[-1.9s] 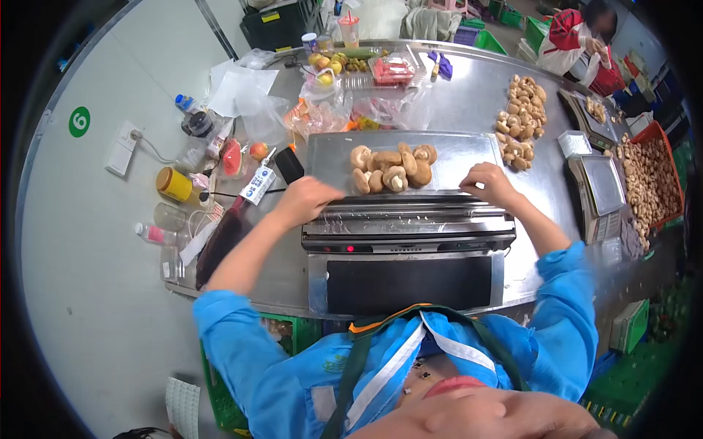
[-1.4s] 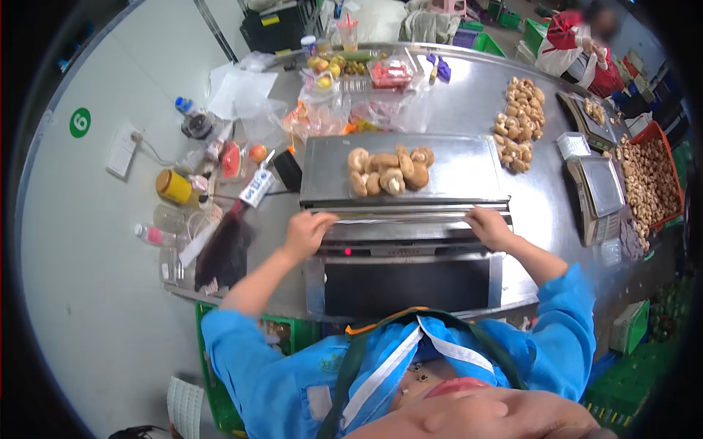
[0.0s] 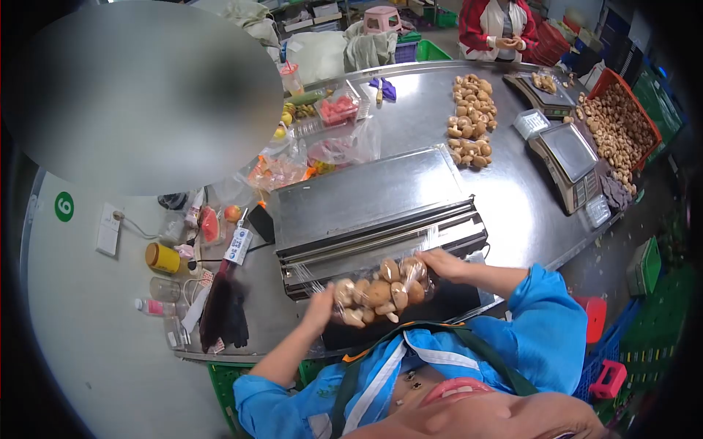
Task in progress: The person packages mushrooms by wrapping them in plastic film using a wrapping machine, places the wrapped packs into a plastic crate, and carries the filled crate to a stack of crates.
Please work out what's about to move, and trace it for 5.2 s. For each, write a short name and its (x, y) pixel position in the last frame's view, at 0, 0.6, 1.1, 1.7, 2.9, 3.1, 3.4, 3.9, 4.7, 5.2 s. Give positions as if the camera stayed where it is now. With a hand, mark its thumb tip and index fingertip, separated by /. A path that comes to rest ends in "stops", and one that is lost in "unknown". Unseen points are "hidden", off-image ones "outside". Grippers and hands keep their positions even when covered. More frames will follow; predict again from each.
clear tray of brown mushrooms: (380, 292) (399, 345) (424, 368) outside stops
clear tray of brown mushrooms: (470, 154) (470, 154) (470, 154) (470, 154) (470, 154) (470, 154) (470, 154) (474, 147) (528, 222) (538, 214)
left hand: (328, 283)/(342, 294) (360, 348)/(371, 353) (413, 357)/(425, 352) outside (285, 433)/(274, 436) (305, 404)/(305, 399) (430, 321)/(430, 316) (450, 275)/(450, 274) (530, 250)/(528, 233) (533, 206)/(518, 193)
right hand: (417, 251)/(412, 267) (425, 331)/(420, 336) (430, 367)/(409, 353) outside/(310, 427) (352, 423)/(354, 420) (387, 385)/(390, 389) (504, 228)/(500, 224) (465, 144)/(465, 133) (522, 226)/(521, 209) (549, 206)/(553, 200)

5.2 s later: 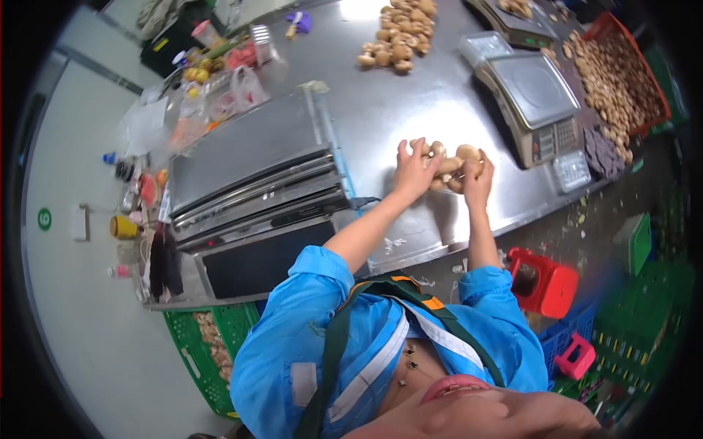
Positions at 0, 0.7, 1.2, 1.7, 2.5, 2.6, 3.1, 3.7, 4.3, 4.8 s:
clear tray of brown mushrooms: (448, 168) (214, 169) (201, 172) (201, 172) (206, 197) (200, 203) (243, 270) (256, 318) (237, 333) (220, 351)
left hand: (436, 158)/(417, 138) (186, 168)/(186, 158) (168, 230)/(173, 217) (120, 195)/(127, 189) (185, 194)/(195, 191) (177, 199)/(189, 199) (214, 270)/(225, 277) (235, 313)/(246, 309) (228, 340)/(235, 324) (227, 350)/(228, 345)
right hand: (465, 159)/(479, 150) (224, 159)/(240, 132) (272, 194)/(250, 188) (217, 125)/(217, 128) (232, 166)/(234, 165) (231, 176)/(236, 175) (291, 254)/(294, 260) (282, 307)/(284, 311) (245, 322)/(245, 301) (220, 350)/(217, 341)

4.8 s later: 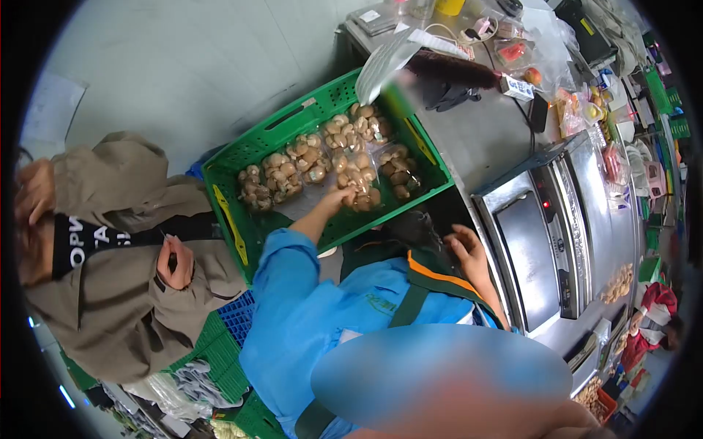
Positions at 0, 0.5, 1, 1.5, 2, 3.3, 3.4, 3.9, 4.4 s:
clear tray of brown mushrooms: (357, 179) (371, 183) (373, 167) hidden hidden hidden hidden hidden hidden
clear tray of brown mushrooms: (612, 286) (612, 286) (612, 286) (612, 286) (612, 286) (573, 312) (569, 317) (563, 310) (563, 320)
sheet of sticker labels: (387, 61) (387, 61) (404, 112) (456, 84) (460, 90) stops
single brown mushroom: hidden hidden hidden hidden hidden (615, 293) (615, 293) (605, 275) (596, 341)
left hand: (356, 186)/(356, 180) (373, 179)/(361, 176) (387, 114)/(389, 106) (476, 124)/(477, 109) (554, 330)/(556, 329) (556, 325)/(559, 324) stops
right hand: (451, 243)/(452, 227) (443, 242)/(449, 228) (443, 245)/(450, 232) (471, 270)/(476, 262) (586, 335)/(587, 330) (586, 304)/(590, 302) (584, 309)/(590, 305) (601, 272)/(605, 268) (590, 335)/(596, 334)

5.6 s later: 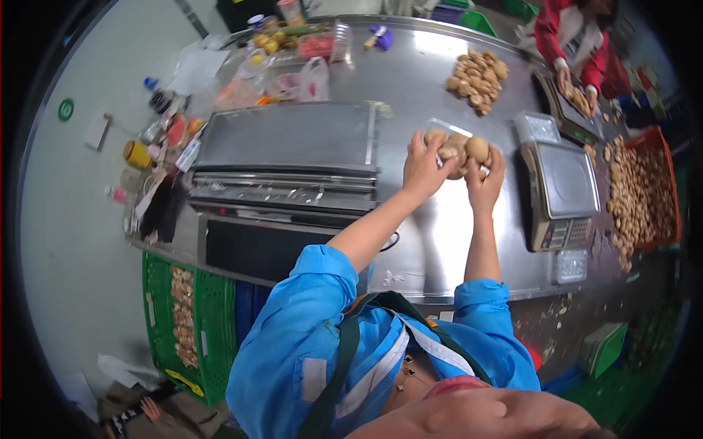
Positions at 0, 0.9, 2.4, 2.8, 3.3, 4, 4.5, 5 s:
clear tray of brown mushrooms: (457, 154) (294, 139) (291, 173) (288, 228) (299, 286) (265, 312) (193, 312) (238, 313)
left hand: (451, 163)/(438, 138) (252, 140)/(254, 122) (226, 140)/(234, 142) (213, 202)/(222, 212) (226, 273)/(233, 282) (196, 325)/(214, 318) (170, 335)/(172, 329) (207, 325)/(211, 328)
right hand: (466, 161)/(486, 147) (242, 129)/(260, 119) (279, 131)/(284, 135) (280, 205)/(277, 213) (308, 293)/(305, 300) (211, 338)/(211, 304) (174, 337)/(163, 315) (198, 331)/(197, 319)

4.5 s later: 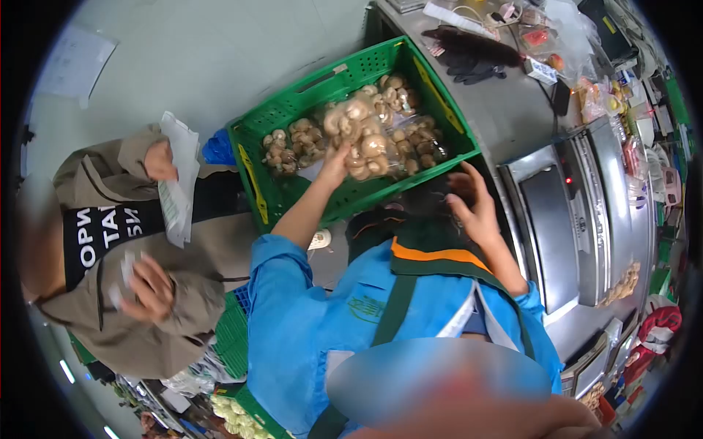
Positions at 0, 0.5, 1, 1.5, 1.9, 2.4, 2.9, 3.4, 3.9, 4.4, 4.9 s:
clear tray of brown mushrooms: (360, 136) (364, 167) hidden hidden hidden hidden hidden hidden hidden hidden hidden
clear tray of brown mushrooms: hidden hidden hidden hidden (628, 309) (613, 323) (589, 362) (633, 307) (625, 201) (618, 197) (618, 197)
left hand: (351, 144)/(353, 138) (362, 165)/(350, 166) (463, 166)/(440, 175) (573, 298)/(577, 296) (575, 296)/(576, 295) (575, 295)/(576, 295) (568, 341)/(584, 322) (618, 305)/(638, 278) (619, 182)/(627, 163) (595, 164)/(602, 176) (629, 156)/(628, 157)
right hand: (447, 200)/(464, 164) (442, 210)/(449, 196) (473, 234)/(472, 234) (584, 334)/(584, 332) (616, 287)/(623, 287) (602, 297)/(608, 296) (570, 361)/(571, 365) (631, 312)/(635, 319) (632, 230)/(636, 236) (612, 263)/(613, 258) (644, 212)/(643, 209)

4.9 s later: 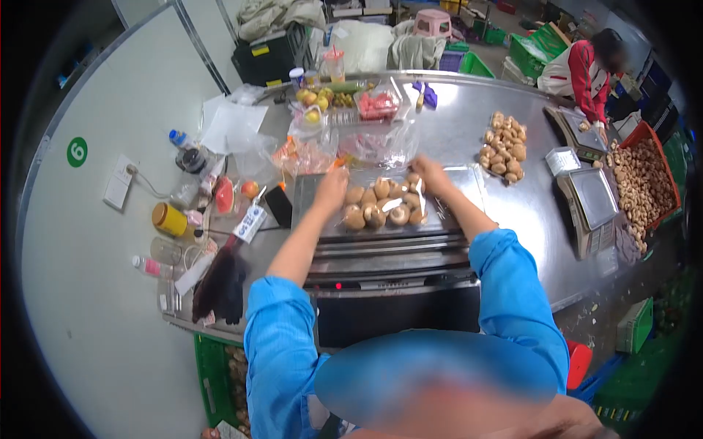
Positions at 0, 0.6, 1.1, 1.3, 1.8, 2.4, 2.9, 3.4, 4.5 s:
clear tray of brown mushrooms: (384, 203) (390, 252) (398, 325) (400, 348) (422, 382) (306, 390) (298, 421) hidden hidden
left hand: (339, 172)/(342, 170) (343, 245)/(341, 252) (335, 326)/(343, 340) (345, 351)/(345, 364) (399, 384)/(411, 378) (292, 415)/(284, 397) (283, 424)/(286, 426) (284, 423)/(280, 417) (486, 300)/(488, 296)
right hand: (417, 155)/(414, 153) (440, 232)/(433, 239) (456, 311)/(452, 319) (450, 340)/(448, 349) (428, 355)/(417, 354) (330, 411)/(317, 390) (303, 426)/(295, 415) (293, 416)/(294, 408) (513, 163)/(515, 151)

